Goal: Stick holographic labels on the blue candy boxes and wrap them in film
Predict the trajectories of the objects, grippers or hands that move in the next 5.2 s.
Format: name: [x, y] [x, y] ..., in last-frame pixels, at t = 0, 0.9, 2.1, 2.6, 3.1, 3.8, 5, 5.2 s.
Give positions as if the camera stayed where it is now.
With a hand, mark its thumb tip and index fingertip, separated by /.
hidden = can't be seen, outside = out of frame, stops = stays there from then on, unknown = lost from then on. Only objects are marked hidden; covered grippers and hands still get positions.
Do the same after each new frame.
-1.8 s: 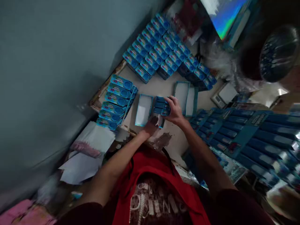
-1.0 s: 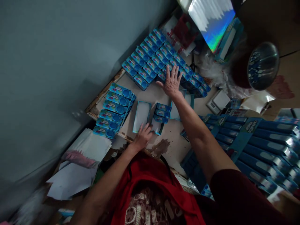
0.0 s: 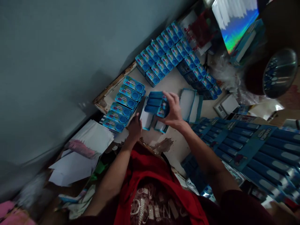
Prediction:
shallow teal cardboard tray: [161, 126] [161, 126] [161, 126] [161, 126] [164, 126] [167, 126] stops
shallow teal cardboard tray: [147, 117] [148, 118] [148, 126] stops
bunch of three blue candy boxes: [157, 104] [152, 106] [153, 115] stops
bunch of three blue candy boxes: [157, 73] [157, 73] [158, 80] [170, 131] [164, 129] stops
left hand: [141, 119]/[138, 113] [142, 121]/[143, 115] [142, 132]/[138, 125] [156, 138]/[157, 134] [163, 144]/[160, 130] [162, 137]/[159, 130] [140, 140]/[141, 137] [138, 138]/[137, 135]
right hand: [158, 114]/[164, 90] [150, 115]/[148, 98] [152, 86]/[166, 64] [166, 140]/[165, 135] [162, 139]/[157, 136] [161, 134]/[159, 125] [134, 66]/[145, 52] [135, 61]/[145, 49]

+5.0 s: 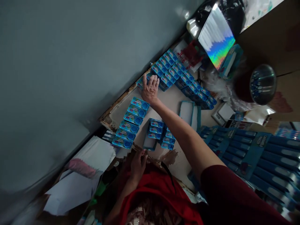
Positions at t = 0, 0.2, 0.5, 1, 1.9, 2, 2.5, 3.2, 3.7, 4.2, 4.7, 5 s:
shallow teal cardboard tray: [168, 139] [168, 139] [168, 139] [168, 139] [168, 139] [168, 139] [168, 139] [168, 139] [174, 140] [175, 150] [187, 168] [191, 168]
shallow teal cardboard tray: [152, 139] [152, 139] [152, 139] [152, 139] [153, 135] [154, 136] [155, 135] [152, 133] [156, 136] [159, 147] [176, 164] [174, 159]
bunch of three blue candy boxes: [170, 133] [170, 133] [170, 133] [170, 133] [170, 133] [170, 133] [170, 133] [170, 133] [172, 131] [174, 145] [187, 164] [191, 162]
bunch of three blue candy boxes: [156, 129] [156, 129] [156, 129] [156, 129] [156, 129] [156, 129] [156, 129] [156, 129] [159, 123] [161, 136] [178, 153] [175, 151]
bunch of three blue candy boxes: [167, 143] [167, 143] [167, 143] [167, 143] [167, 143] [167, 143] [167, 143] [167, 143] [169, 142] [171, 155] [183, 174] [188, 175]
bunch of three blue candy boxes: [146, 82] [145, 80] [158, 96] [152, 149] [153, 139] [155, 140] [155, 139] [153, 137] [158, 141] [158, 155] [175, 171] [174, 168]
left hand: [146, 155]/[146, 151] [143, 152]/[142, 149] [139, 154]/[138, 152] [145, 155]/[146, 148] [149, 148]/[146, 139] [151, 149]/[147, 139] [151, 144]/[152, 143] [150, 135]/[147, 132] [162, 125]/[155, 115] [161, 132]/[159, 125] [179, 150]/[178, 143] [176, 129]/[172, 123]
right hand: [137, 85]/[146, 74] [138, 81]/[146, 71] [152, 102]/[163, 84] [149, 163]/[143, 161] [150, 152]/[146, 148] [151, 152]/[147, 147] [152, 150]/[148, 144] [150, 145]/[146, 136] [169, 114]/[168, 112] [167, 133]/[165, 131] [181, 148]/[178, 147] [185, 145]/[182, 141]

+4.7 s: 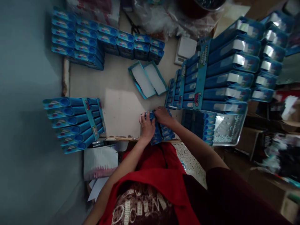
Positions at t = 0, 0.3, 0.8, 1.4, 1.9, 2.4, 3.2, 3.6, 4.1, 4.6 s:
shallow teal cardboard tray: [142, 80] [142, 80] [121, 88] [108, 90] [105, 90] [105, 90] [105, 90] [105, 90] [107, 91] [109, 94]
shallow teal cardboard tray: [156, 78] [156, 78] [152, 75] [131, 78] [125, 82] stops
bunch of three blue candy boxes: [165, 125] [164, 122] [163, 116] stops
left hand: [152, 118]/[150, 112] [139, 101]/[133, 97] [117, 100]/[117, 99] [121, 109]/[119, 103] [123, 125]/[123, 119] [127, 135]/[124, 123] [129, 135]/[123, 120] [127, 133]/[124, 121] [116, 112]/[120, 105] [122, 113]/[124, 110]
right hand: [155, 115]/[154, 115] [154, 110]/[152, 108] [149, 91]/[150, 83] [129, 90]/[129, 84] [129, 126]/[125, 123] [133, 138]/[129, 135] [155, 134]/[154, 123] [140, 114]/[137, 107] [81, 64]/[81, 38] [88, 60]/[74, 35]

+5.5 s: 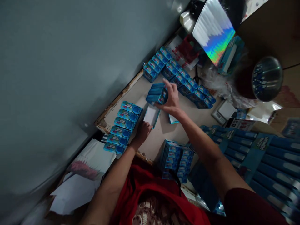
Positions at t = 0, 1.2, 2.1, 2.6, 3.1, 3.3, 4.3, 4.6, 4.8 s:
shallow teal cardboard tray: [151, 116] [151, 117] [151, 117] [153, 120] [154, 117] [155, 116] [154, 130] [154, 135] [154, 135]
bunch of three blue candy boxes: [157, 94] [158, 103] [158, 103] [158, 103] [158, 103] [158, 103] [151, 120] [149, 124] [149, 124]
bunch of three blue candy boxes: [153, 68] [150, 71] [151, 94] [152, 124] [153, 121] [154, 120] [149, 139] [148, 144] [148, 144]
pair of blue candy boxes: [209, 102] [209, 102] [209, 102] [209, 102] [209, 102] [209, 102] [204, 102] [201, 108] [198, 110]
left hand: [151, 129]/[152, 129] [150, 138]/[153, 135] [143, 137]/[144, 135] [146, 134]/[145, 126] [148, 129]/[148, 124] [148, 126]/[147, 123] unknown
right hand: [155, 101]/[163, 80] [141, 74]/[152, 61] [146, 104]/[160, 76] [149, 131]/[146, 121] [151, 126]/[146, 117] [149, 125]/[147, 112] [203, 102]/[212, 91] [199, 109]/[206, 103] [194, 112]/[204, 105]

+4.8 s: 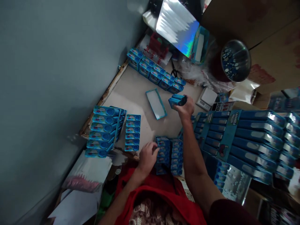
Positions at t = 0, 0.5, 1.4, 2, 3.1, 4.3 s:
shallow teal cardboard tray: [156, 104] [153, 110] [153, 110] [152, 113] [155, 111] [155, 103]
pair of blue candy boxes: [177, 101] [155, 97] [158, 95] stops
pair of blue candy boxes: [177, 86] [177, 86] [164, 100] [155, 109] [156, 104] [155, 102]
pair of blue candy boxes: [166, 81] [166, 81] [166, 81] [166, 81] [172, 83] [154, 113]
left hand: [156, 147]/[156, 147] [155, 122]/[156, 122] [155, 128]/[158, 124] [151, 129]/[155, 122] [155, 110]/[158, 105] [155, 120]/[150, 112]
right hand: [174, 104]/[182, 95] [155, 102]/[154, 91] unknown

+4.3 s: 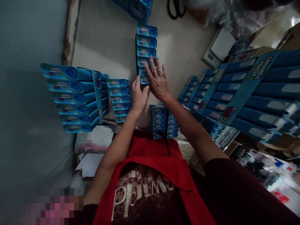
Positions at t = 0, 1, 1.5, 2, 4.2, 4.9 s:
shallow teal cardboard tray: [172, 124] [171, 122] [178, 126] [185, 130] stops
shallow teal cardboard tray: [159, 121] [157, 122] [166, 123] [174, 125] stops
shallow teal cardboard tray: [146, 59] [141, 55] [141, 55] [141, 55] [223, 145] [222, 145]
bunch of three blue candy boxes: [172, 117] [174, 116] [181, 120] [188, 124] stops
bunch of three blue candy boxes: [158, 114] [157, 114] [168, 116] [178, 118] stops
bunch of three blue candy boxes: [172, 131] [171, 131] [177, 134] [182, 136] stops
bunch of three blue candy boxes: [159, 130] [157, 130] [164, 131] [172, 132] stops
pair of blue candy boxes: [147, 36] [147, 36] [147, 36] [147, 36] [240, 138] [241, 138]
pair of blue candy boxes: [146, 58] [146, 58] [146, 58] [146, 58] [227, 146] [233, 150]
pair of blue candy boxes: [146, 76] [140, 72] [140, 72] [140, 72] [218, 155] [225, 160]
left hand: [148, 84]/[139, 74] [159, 115]/[148, 105] unknown
right hand: [141, 80]/[141, 66] [177, 122]/[175, 117] unknown

